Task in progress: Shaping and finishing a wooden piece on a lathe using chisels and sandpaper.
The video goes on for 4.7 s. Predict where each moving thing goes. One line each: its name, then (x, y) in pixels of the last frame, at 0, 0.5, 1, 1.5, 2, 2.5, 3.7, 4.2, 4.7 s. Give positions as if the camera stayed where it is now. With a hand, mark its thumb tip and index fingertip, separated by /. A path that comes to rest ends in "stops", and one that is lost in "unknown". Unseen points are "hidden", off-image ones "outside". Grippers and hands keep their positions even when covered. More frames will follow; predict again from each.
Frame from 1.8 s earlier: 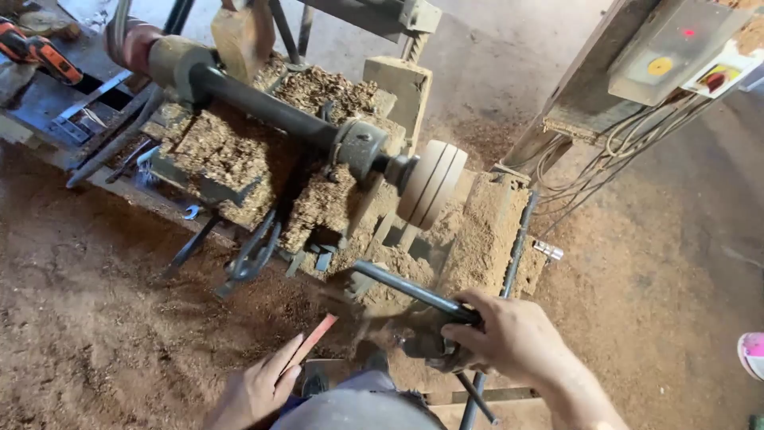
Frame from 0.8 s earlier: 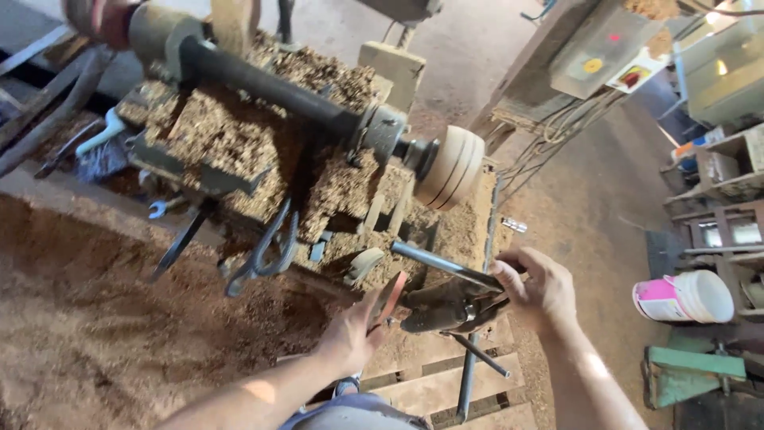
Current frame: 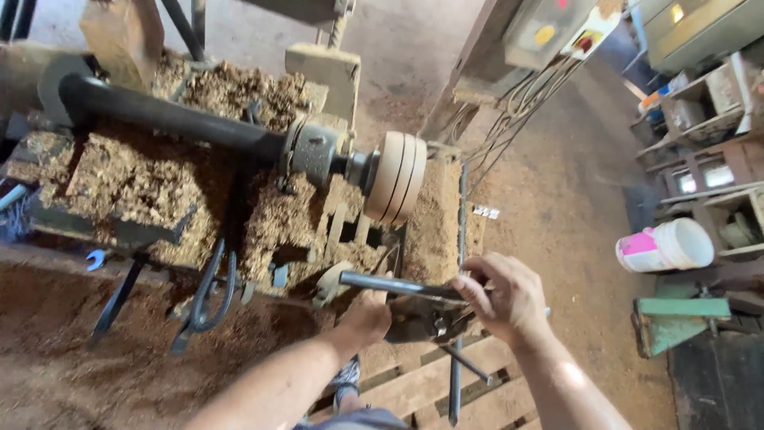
red sandpaper strip: (384, 260) (373, 270) (384, 264) (395, 261) (421, 267) (498, 327) (437, 202) (436, 196) (431, 197)
left hand: (388, 304)/(392, 278) (355, 301)/(355, 297) (369, 341)/(364, 319) (381, 314)/(384, 297) (407, 308)/(406, 288) unknown
right hand: (452, 279)/(462, 271) (454, 279)/(462, 271) (453, 278)/(463, 270) (487, 286)/(491, 280) (520, 286)/(513, 271) (529, 335)/(513, 317) (458, 213)/(421, 196) (450, 200)/(432, 200) (443, 197)/(422, 200)

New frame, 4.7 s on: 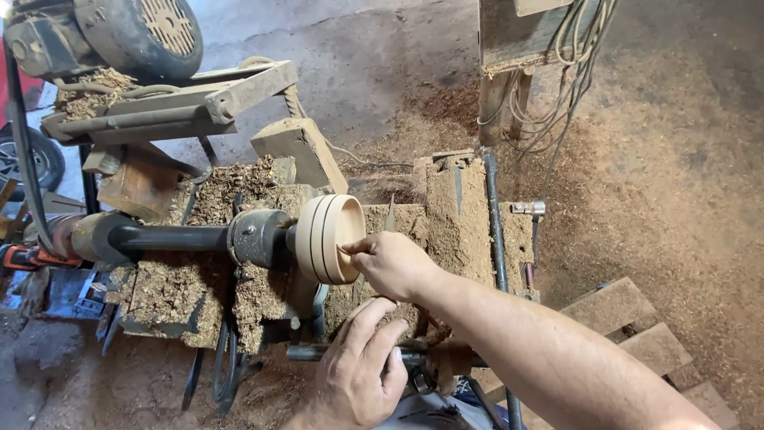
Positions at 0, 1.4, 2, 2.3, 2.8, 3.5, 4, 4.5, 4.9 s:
left hand: (395, 347)/(405, 319) (402, 343)/(404, 329) (394, 348)/(400, 332) (394, 353)/(399, 332) (406, 359)/(396, 334) (406, 360)/(396, 337) (419, 359)/(408, 337) (423, 359)/(414, 330) (426, 360)/(417, 332)
right hand: (353, 255)/(347, 257) (346, 262)/(338, 261) (353, 272)/(346, 267) (370, 267)/(351, 259) (378, 259)/(355, 249) (374, 260)/(352, 250) (368, 269)/(348, 266) (355, 273)/(344, 269) (358, 270)/(342, 258)

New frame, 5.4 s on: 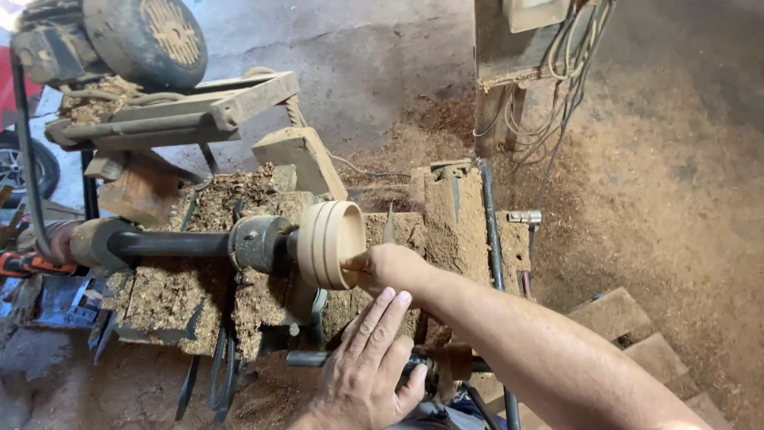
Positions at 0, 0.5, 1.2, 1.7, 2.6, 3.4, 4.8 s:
red sandpaper strip: (356, 265) (357, 255) (362, 256) (366, 259) (332, 351) (336, 395) outside
left hand: (421, 364)/(410, 339) (418, 374)/(400, 338) (404, 381)/(387, 342) (394, 388)/(382, 343) (314, 404)/(308, 347) (297, 402)/(311, 346) outside
right hand: (355, 276)/(343, 269) (378, 269)/(360, 264) (361, 259)/(353, 260) (383, 273)/(360, 266) (326, 345)/(319, 324) (309, 360)/(297, 331) outside

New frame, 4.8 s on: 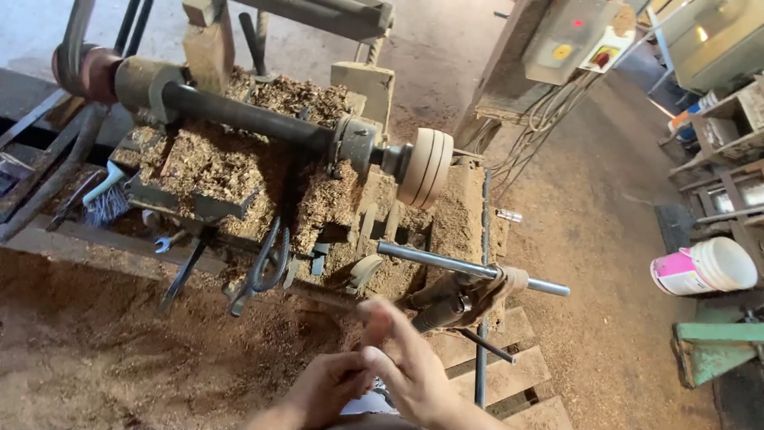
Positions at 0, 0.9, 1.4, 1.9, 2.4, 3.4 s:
red sandpaper strip: (377, 325) (411, 246) stops
dark gray sandpaper strip: (321, 250) (321, 250) (326, 256) (329, 262) (312, 340) (306, 408)
left hand: (376, 375)/(373, 389) (421, 255)/(400, 241) (354, 255)/(344, 247) (315, 267)/(319, 262) (295, 361)/(290, 359) (302, 425)/(314, 402)
right hand: (372, 350)/(363, 310) (489, 270)/(496, 260) (487, 266)/(495, 256) (485, 269)/(490, 260) (373, 367)/(375, 308) (315, 402)/(314, 390)

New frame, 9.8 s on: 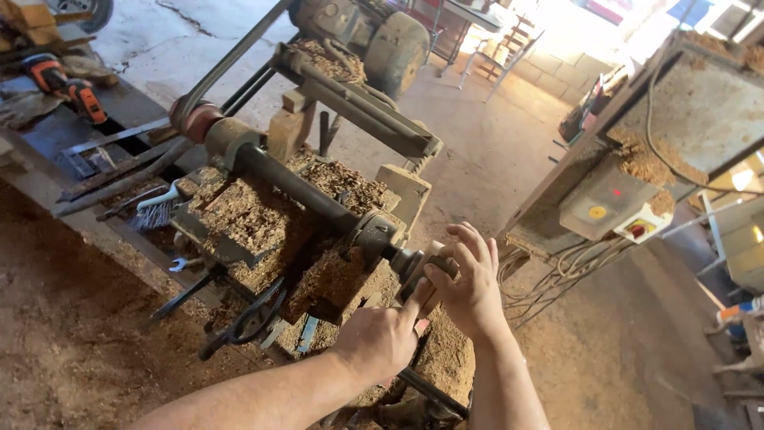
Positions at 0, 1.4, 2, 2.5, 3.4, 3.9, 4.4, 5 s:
dark gray sandpaper strip: (430, 277) (451, 286) (451, 299) (453, 320) (440, 320) (445, 311) (449, 287) (419, 289)
left hand: (426, 327)/(425, 277) (439, 328)/(447, 298) (427, 332)/(431, 285) (440, 341)/(435, 339) (436, 342)/(432, 343) (433, 332)/(433, 324) (430, 326)/(439, 287) (410, 315)/(431, 311)
right hand: (431, 269)/(436, 258) (459, 285)/(464, 276) (485, 301)/(487, 298) (468, 307)/(470, 302) (447, 307)/(451, 301) (465, 295)/(473, 294) (456, 276)/(468, 278) (434, 304)/(438, 302)

